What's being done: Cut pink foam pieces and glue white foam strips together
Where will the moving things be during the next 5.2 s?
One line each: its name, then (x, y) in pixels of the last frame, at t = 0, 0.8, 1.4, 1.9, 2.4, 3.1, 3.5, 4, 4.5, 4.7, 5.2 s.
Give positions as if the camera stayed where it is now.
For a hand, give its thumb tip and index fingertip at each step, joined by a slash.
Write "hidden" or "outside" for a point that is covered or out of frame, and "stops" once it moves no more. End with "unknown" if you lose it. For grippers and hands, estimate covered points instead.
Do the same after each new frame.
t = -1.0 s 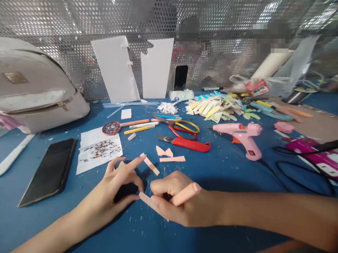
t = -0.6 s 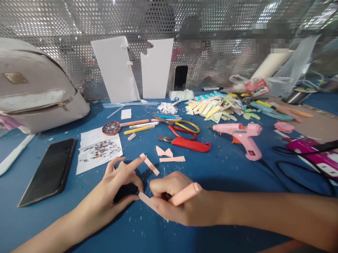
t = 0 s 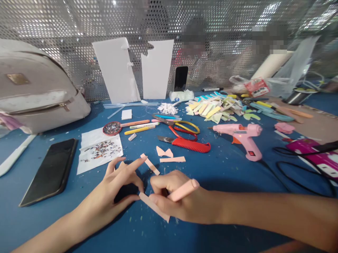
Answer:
peach-pink marker: (180, 193) (175, 190) (174, 189) (174, 188) (191, 188) (178, 192) (176, 191) stops
pink foam strip: (155, 207) (155, 208) (155, 208) (155, 208) (156, 210) (157, 214) stops
right hand: (152, 198)/(173, 207) (150, 195)/(172, 201) (150, 193)/(173, 200) (150, 191)/(173, 199) (160, 183)/(171, 196) (153, 192)/(172, 201) (149, 194)/(169, 202) (147, 200)/(167, 204) (148, 198)/(167, 205) stops

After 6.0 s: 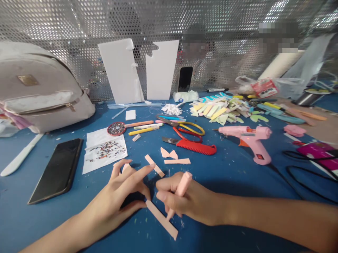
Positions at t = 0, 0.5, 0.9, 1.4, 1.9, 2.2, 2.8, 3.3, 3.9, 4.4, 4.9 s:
peach-pink marker: (180, 193) (193, 188) (213, 207) (211, 203) (209, 201) (212, 189) (198, 194) (198, 199) (197, 200) (195, 195) (194, 192)
pink foam strip: (162, 219) (159, 214) (144, 171) (147, 170) stops
pink foam triangle with hole: hidden hidden (128, 172) (128, 172) (128, 173) (145, 196) (165, 209) (163, 205) stops
left hand: (143, 192)/(153, 168) (140, 185)/(150, 161) (133, 152)/(142, 129) (127, 153)/(139, 134) (127, 170)/(131, 141) (135, 194)/(151, 161) (162, 215)/(162, 186) (154, 202)/(163, 179) stops
right hand: (154, 195)/(172, 204) (169, 180)/(180, 208) (186, 198)/(194, 221) (184, 193)/(192, 218) (184, 191)/(189, 216) (186, 176)/(191, 200) (175, 192)/(185, 196) (172, 197)/(183, 200) (171, 197)/(184, 199) (170, 194)/(183, 198) (169, 192)/(182, 196)

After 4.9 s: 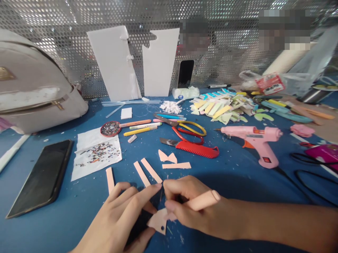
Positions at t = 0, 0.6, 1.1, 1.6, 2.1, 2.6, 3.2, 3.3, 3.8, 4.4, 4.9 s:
peach-pink marker: (195, 205) (194, 203) (192, 199) (193, 198) (191, 196) (191, 193) (190, 192) (191, 191) (193, 195) (195, 199) (193, 198)
left hand: (149, 214)/(160, 187) (148, 213)/(159, 187) (149, 213)/(160, 188) (147, 213)/(160, 188) (145, 215)/(160, 189) (145, 213)/(160, 189) (147, 212)/(161, 189) (147, 212)/(161, 189) (167, 234)/(162, 180) (148, 222)/(157, 181) (147, 215)/(157, 177)
right hand: (166, 204)/(181, 210) (164, 202)/(181, 207) (163, 199)/(181, 206) (162, 200)/(181, 206) (160, 193)/(181, 206) (160, 193)/(180, 204) (160, 192)/(182, 204) (161, 189)/(180, 203) (165, 191)/(181, 204) (168, 198)/(185, 206) (166, 199)/(186, 205)

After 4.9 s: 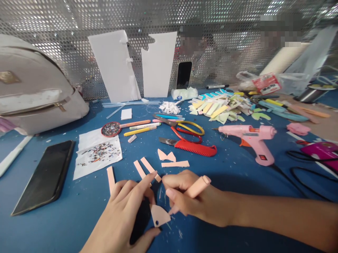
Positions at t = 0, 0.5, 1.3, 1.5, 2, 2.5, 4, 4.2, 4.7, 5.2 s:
peach-pink marker: (191, 194) (189, 194) (190, 194) (190, 195) (190, 197) (189, 199) (194, 190) (194, 196) (194, 203) (192, 201)
pink foam triangle with hole: (160, 215) (160, 215) (160, 215) (160, 215) (159, 215) (159, 215) hidden (162, 223) stops
right hand: (165, 195)/(184, 201) (163, 194)/(184, 203) (161, 200)/(183, 205) (162, 201)/(183, 207) (162, 202)/(185, 208) (163, 205)/(182, 209) (168, 192)/(186, 201) (167, 196)/(184, 203) (166, 202)/(183, 210) (163, 201)/(183, 207)

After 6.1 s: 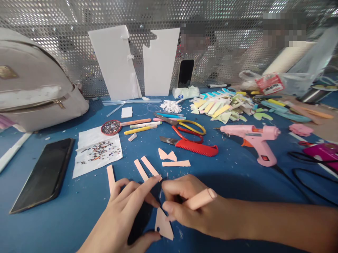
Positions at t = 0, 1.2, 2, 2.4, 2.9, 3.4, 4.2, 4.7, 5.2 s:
peach-pink marker: (193, 204) (193, 208) (194, 212) (192, 213) (197, 202) (206, 192) (225, 204) (206, 197) (204, 207)
pink foam triangle with hole: (163, 225) (163, 225) (162, 223) (161, 223) (164, 227) (169, 216) (173, 222) (172, 221) (166, 220)
left hand: (147, 217)/(158, 179) (147, 218)/(159, 178) (148, 218)/(159, 178) (147, 218)/(158, 178) (147, 215)/(160, 177) (154, 224)/(158, 176) (163, 220)/(173, 174) (152, 215)/(163, 171) (145, 219)/(163, 174)
right hand: (162, 205)/(182, 212) (163, 217)/(182, 219) (162, 225)/(178, 223) (162, 229)/(177, 228) (165, 205)/(184, 211) (178, 181)/(190, 211) (190, 187)/(210, 218) (175, 190)/(193, 213) (172, 207)/(188, 213)

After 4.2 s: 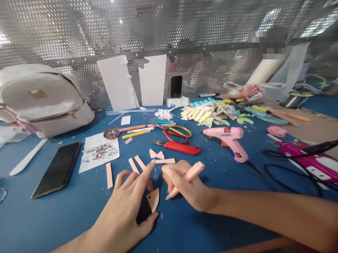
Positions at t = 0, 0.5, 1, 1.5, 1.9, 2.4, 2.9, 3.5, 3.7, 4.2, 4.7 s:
peach-pink marker: (185, 179) (177, 179) (176, 186) (174, 190) (175, 185) (173, 193) (173, 191) (172, 183) (171, 182) stops
left hand: (148, 203)/(154, 163) (140, 200)/(148, 162) (135, 205)/(147, 164) (140, 203)/(146, 164) (138, 203)/(147, 164) (138, 201)/(147, 166) (138, 203)/(148, 166) (141, 204)/(147, 167) stops
right hand: (160, 167)/(178, 192) (155, 174)/(168, 191) (152, 188)/(165, 193) (151, 192)/(167, 195) (150, 191)/(169, 195) (148, 202)/(163, 203) (148, 198)/(166, 199) (149, 185)/(167, 192) stops

